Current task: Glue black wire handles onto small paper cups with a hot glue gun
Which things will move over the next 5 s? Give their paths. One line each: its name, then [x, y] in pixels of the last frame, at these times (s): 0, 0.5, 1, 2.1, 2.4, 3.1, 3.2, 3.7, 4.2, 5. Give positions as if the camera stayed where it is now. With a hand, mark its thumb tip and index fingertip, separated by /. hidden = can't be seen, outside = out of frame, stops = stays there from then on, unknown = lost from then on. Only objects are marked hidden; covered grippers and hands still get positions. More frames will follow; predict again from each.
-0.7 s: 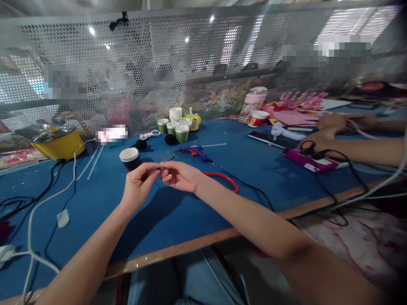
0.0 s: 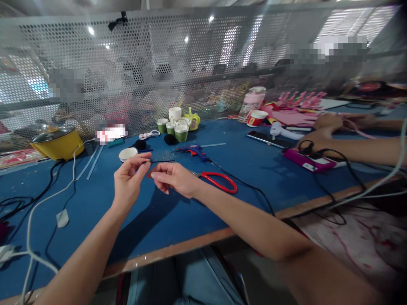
left hand: [149, 163]/[149, 163] [149, 164]/[148, 164] [144, 160]/[142, 161] [146, 161]/[141, 162] [160, 168]/[155, 172] [158, 168]/[156, 172] [158, 168]/[156, 172] [157, 168]/[155, 170] [157, 166]/[152, 167] [155, 167]/[150, 168]
right hand: [151, 175]/[151, 178] [148, 181]/[144, 180] [145, 179]/[145, 182] [173, 160]/[170, 161] [158, 168]/[154, 167] [162, 169]/[162, 172] [162, 169]/[162, 172] [162, 169]/[161, 170] [159, 170]/[161, 172] [193, 157]/[192, 157]

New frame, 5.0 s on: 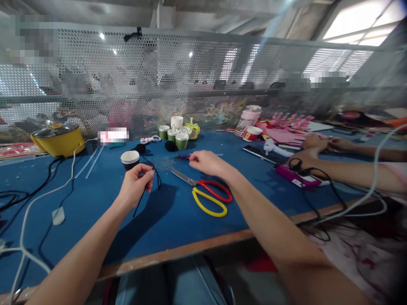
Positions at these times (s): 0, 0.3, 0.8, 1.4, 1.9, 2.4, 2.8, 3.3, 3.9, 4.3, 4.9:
thin black wire: [155, 169] [154, 168] [150, 163] [146, 159] [145, 161] [149, 162] [149, 163] [151, 164] [152, 167] stops
red and yellow scissors: [201, 188] [199, 187] [196, 184] [178, 207] [178, 211] [175, 205] [174, 198] [172, 197] [171, 198] [171, 198] [187, 182]
left hand: [157, 171]/[152, 172] [155, 169]/[151, 170] [148, 165]/[147, 166] [143, 159]/[144, 160] [141, 159]/[141, 159] [148, 163]/[148, 163] [151, 163]/[148, 164] [153, 163]/[149, 165] [154, 165]/[149, 168] [155, 165]/[151, 168] [156, 166]/[152, 169]
right hand: [193, 164]/[191, 165] [202, 196]/[198, 181] [190, 179]/[183, 183] [183, 188]/[162, 199] [180, 194]/[164, 202] [172, 192]/[161, 195] [161, 208]/[161, 189] [156, 210]/[166, 181] [155, 207]/[169, 180] [158, 199]/[168, 182] [182, 187]/[183, 175]

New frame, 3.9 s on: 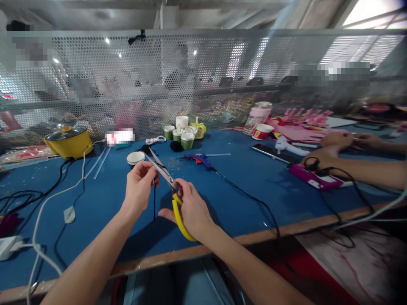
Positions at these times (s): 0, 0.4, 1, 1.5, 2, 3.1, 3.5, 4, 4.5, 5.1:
thin black wire: [157, 168] [157, 168] [160, 168] [167, 172] [167, 173] [166, 172] [160, 167] stops
red and yellow scissors: [177, 199] [177, 200] [193, 183] [194, 188] stops
blue hot glue gun: [200, 158] [200, 158] [200, 158] [200, 158] [200, 158] [198, 155] [194, 153] [187, 162] stops
left hand: [159, 166]/[154, 169] [160, 166]/[156, 169] [162, 167]/[157, 170] [168, 174]/[166, 178] [163, 176]/[166, 179] [169, 174]/[165, 177] [162, 169]/[158, 172] [159, 167]/[155, 169] stops
right hand: [160, 208]/[174, 182] [164, 200]/[174, 183] [188, 188]/[189, 176] [168, 175]/[167, 174] [168, 176]/[167, 175] [202, 161]/[205, 156] [188, 163]/[188, 165] [182, 172]/[188, 179] stops

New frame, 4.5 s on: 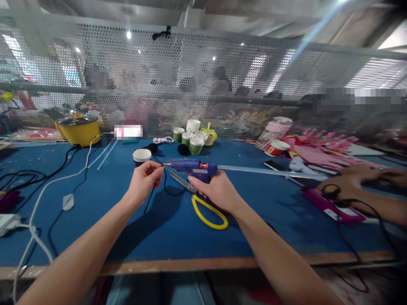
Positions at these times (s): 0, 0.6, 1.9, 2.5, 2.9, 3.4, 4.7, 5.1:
thin black wire: [164, 167] [164, 168] [170, 173] stops
blue hot glue gun: [197, 169] [199, 167] [208, 166] [209, 170] stops
left hand: [166, 168]/[162, 169] [165, 168]/[162, 170] [173, 175]/[167, 177] [175, 177]/[168, 179] [176, 177]/[169, 180] [176, 176]/[170, 178] [170, 174]/[165, 175] [173, 178]/[167, 176]
right hand: [190, 177]/[195, 184] [191, 175]/[196, 186] [205, 165]/[210, 175] [180, 162]/[169, 171] [181, 167]/[168, 172] [181, 170]/[169, 171] [172, 174]/[167, 171] [172, 174]/[171, 174]

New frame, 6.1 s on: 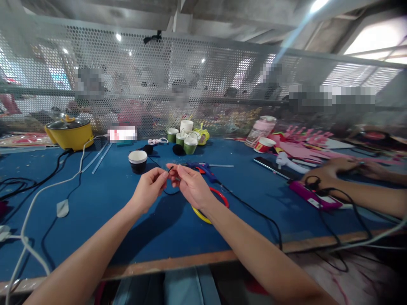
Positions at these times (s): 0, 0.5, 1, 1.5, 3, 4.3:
thin black wire: [169, 171] [170, 174] [168, 171] [167, 172] [172, 178] [172, 180]
left hand: [169, 172]/[168, 180] [170, 177]/[169, 182] [168, 175]/[167, 180] [164, 174]/[165, 179] [170, 180]/[171, 182] [169, 181]/[169, 183]
right hand: [178, 166]/[169, 165] [173, 171]/[171, 172] [178, 166]/[168, 166] [177, 165]/[168, 167] [173, 174]/[177, 183] [172, 174]/[178, 186]

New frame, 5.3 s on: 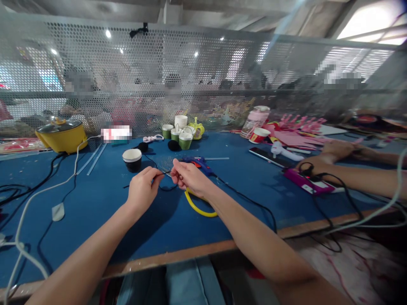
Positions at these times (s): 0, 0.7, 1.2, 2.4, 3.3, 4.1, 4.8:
right hand: [171, 160]/[172, 175] [171, 160]/[173, 180] [168, 166]/[172, 178] [169, 168]/[171, 171] unknown

